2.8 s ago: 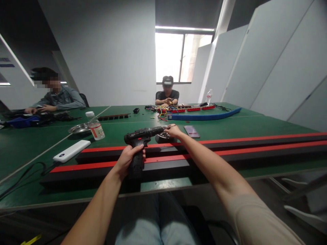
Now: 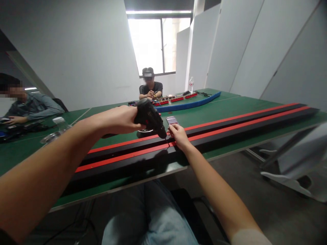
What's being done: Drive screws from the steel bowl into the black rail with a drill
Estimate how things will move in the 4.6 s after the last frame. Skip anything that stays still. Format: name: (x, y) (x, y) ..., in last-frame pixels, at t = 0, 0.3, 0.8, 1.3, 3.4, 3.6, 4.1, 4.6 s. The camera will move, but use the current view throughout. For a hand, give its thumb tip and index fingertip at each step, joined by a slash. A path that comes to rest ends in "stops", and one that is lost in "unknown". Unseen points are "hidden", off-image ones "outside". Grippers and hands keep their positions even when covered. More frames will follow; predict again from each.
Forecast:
black cordless drill: (145, 116) (155, 111) (155, 111) (126, 139) (105, 146) (104, 147) (106, 146) (124, 141)
long black rail with red stripe: (176, 150) (176, 150) (176, 150) (178, 149) (154, 157) stops
small dark screw: hidden hidden hidden hidden hidden hidden (155, 122) (166, 126)
left hand: (147, 126)/(144, 117) (153, 121)/(152, 108) (151, 123)/(154, 107) (131, 149)/(130, 144) (111, 148)/(111, 151) (112, 148)/(111, 151) (113, 148)/(113, 152) (130, 142)/(130, 144)
right hand: (168, 124)/(169, 130) (168, 124)/(169, 130) (166, 127)/(167, 131) (194, 133)/(194, 135) (144, 132)/(146, 131) (144, 129)/(147, 130) (153, 123)/(156, 128) (165, 125)/(167, 131)

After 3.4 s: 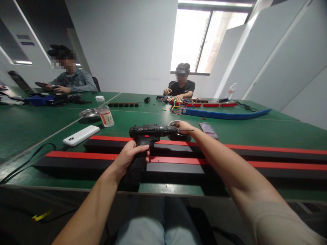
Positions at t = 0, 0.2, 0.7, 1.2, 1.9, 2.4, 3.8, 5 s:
black cordless drill: (143, 142) (143, 142) (144, 141) (164, 142) (164, 143) (164, 143) (185, 107) (186, 106)
small dark screw: hidden hidden (194, 127) (210, 137) (211, 138) (209, 137) (182, 149) (182, 149)
left hand: (151, 147)/(147, 148) (151, 147)/(148, 149) (152, 146)/(149, 149) (171, 146)/(168, 147) (171, 148)/(167, 150) (172, 148)/(168, 151) (180, 117)/(183, 107) (182, 118)/(182, 108)
right hand: (174, 133)/(176, 133) (175, 130)/(176, 131) (192, 128)/(193, 134) (211, 135)/(209, 142) (211, 136)/(209, 142) (211, 136)/(208, 142) (209, 137)/(206, 142) (208, 137)/(205, 141)

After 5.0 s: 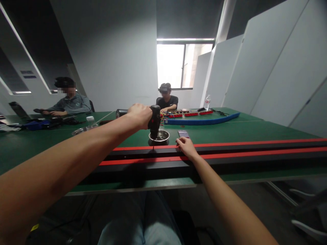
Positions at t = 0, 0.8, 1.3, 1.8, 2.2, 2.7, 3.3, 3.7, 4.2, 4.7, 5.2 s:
black cordless drill: (152, 117) (130, 125) (128, 144) (129, 144) (129, 143) (129, 143) (127, 144) (125, 146) (126, 147) (127, 146) (129, 145)
left hand: (150, 126)/(150, 119) (130, 136)/(129, 133) (133, 146)/(132, 149) (135, 148)/(133, 150) stops
right hand: (176, 140)/(176, 143) (174, 141)/(177, 143) (163, 137)/(165, 139) (156, 139)/(153, 135) (153, 139)/(151, 136) (158, 135)/(157, 136) (169, 141)/(169, 144) (168, 143)/(169, 144) (167, 143)/(169, 144) (168, 143)/(169, 144) (170, 143)/(170, 142)

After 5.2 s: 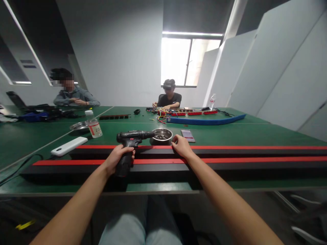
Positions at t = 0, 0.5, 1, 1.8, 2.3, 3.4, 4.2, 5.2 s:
black cordless drill: (129, 144) (130, 144) (130, 145) (131, 145) (131, 145) (131, 146) (145, 136) (155, 128)
small dark screw: (171, 142) (171, 140) (173, 137) (173, 137) (172, 137) (171, 139) (180, 147) (174, 163)
left hand: (135, 149)/(133, 150) (136, 150)/(134, 151) (137, 150)/(135, 152) (136, 151)/(135, 153) (137, 151)/(134, 153) (138, 151)/(136, 154) (149, 142)/(146, 142) (151, 126)/(152, 125)
right hand: (173, 143)/(173, 142) (171, 140)/(171, 142) (173, 138)/(172, 140) (172, 137)/(172, 140) (172, 137)/(171, 141) (170, 138)/(171, 144) (182, 130)/(181, 134) (182, 131)/(183, 134)

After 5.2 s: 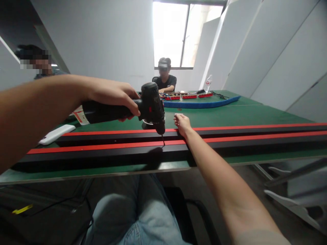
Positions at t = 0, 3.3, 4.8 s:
black cordless drill: (143, 109) (115, 125) (102, 128)
left hand: (137, 107)/(139, 106) (119, 132)/(114, 134) (108, 133)/(106, 135)
right hand: (174, 114)/(176, 117) (165, 121)/(166, 123) (152, 124)/(149, 120)

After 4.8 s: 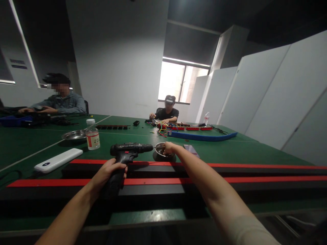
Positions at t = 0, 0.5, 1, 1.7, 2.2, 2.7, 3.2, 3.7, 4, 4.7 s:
right hand: (164, 155)/(161, 150) (166, 152)/(162, 150) (166, 150)/(162, 148) (163, 156)/(162, 154) (161, 150)/(163, 150) (163, 147)/(163, 150) stops

